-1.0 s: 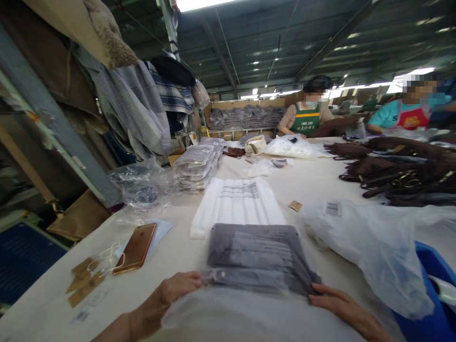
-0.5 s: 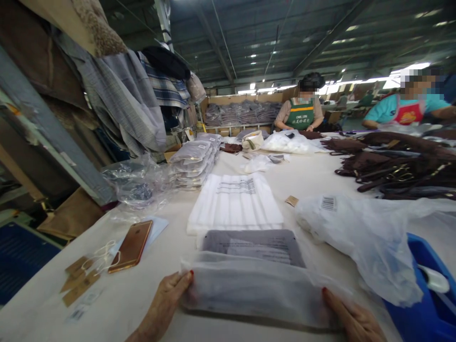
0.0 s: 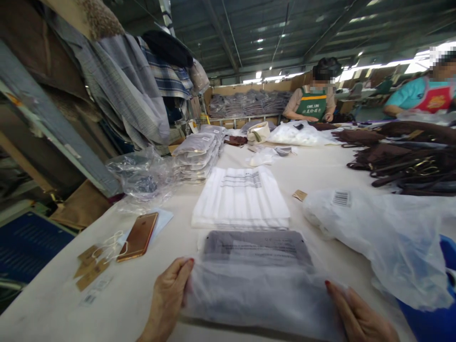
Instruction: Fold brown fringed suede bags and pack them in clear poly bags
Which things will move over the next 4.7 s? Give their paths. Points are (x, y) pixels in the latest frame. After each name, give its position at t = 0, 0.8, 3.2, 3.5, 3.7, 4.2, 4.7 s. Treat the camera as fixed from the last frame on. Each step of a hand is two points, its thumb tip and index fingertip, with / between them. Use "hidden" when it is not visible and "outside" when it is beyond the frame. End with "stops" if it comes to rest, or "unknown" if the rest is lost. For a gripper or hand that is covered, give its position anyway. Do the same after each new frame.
translucent poly bag with folded bag inside: (258, 285) (257, 281) (255, 279) (249, 280) (253, 281) stops
strip of clear tape: hidden hidden hidden (344, 326) (294, 267) (291, 252) hidden
left hand: (193, 263)/(192, 272) (192, 258)/(194, 262) (259, 268)/(257, 243) (262, 268)/(259, 241) (262, 269)/(259, 241) (262, 269)/(260, 241) (254, 269)/(255, 244)
right hand: (327, 293)/(321, 283) (326, 282)/(328, 296) unknown

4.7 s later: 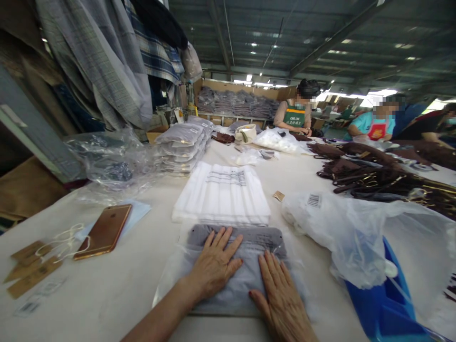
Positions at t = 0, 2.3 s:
translucent poly bag with folded bag inside: (235, 273) (226, 270)
left hand: (236, 261)/(239, 238) (195, 252)/(202, 234)

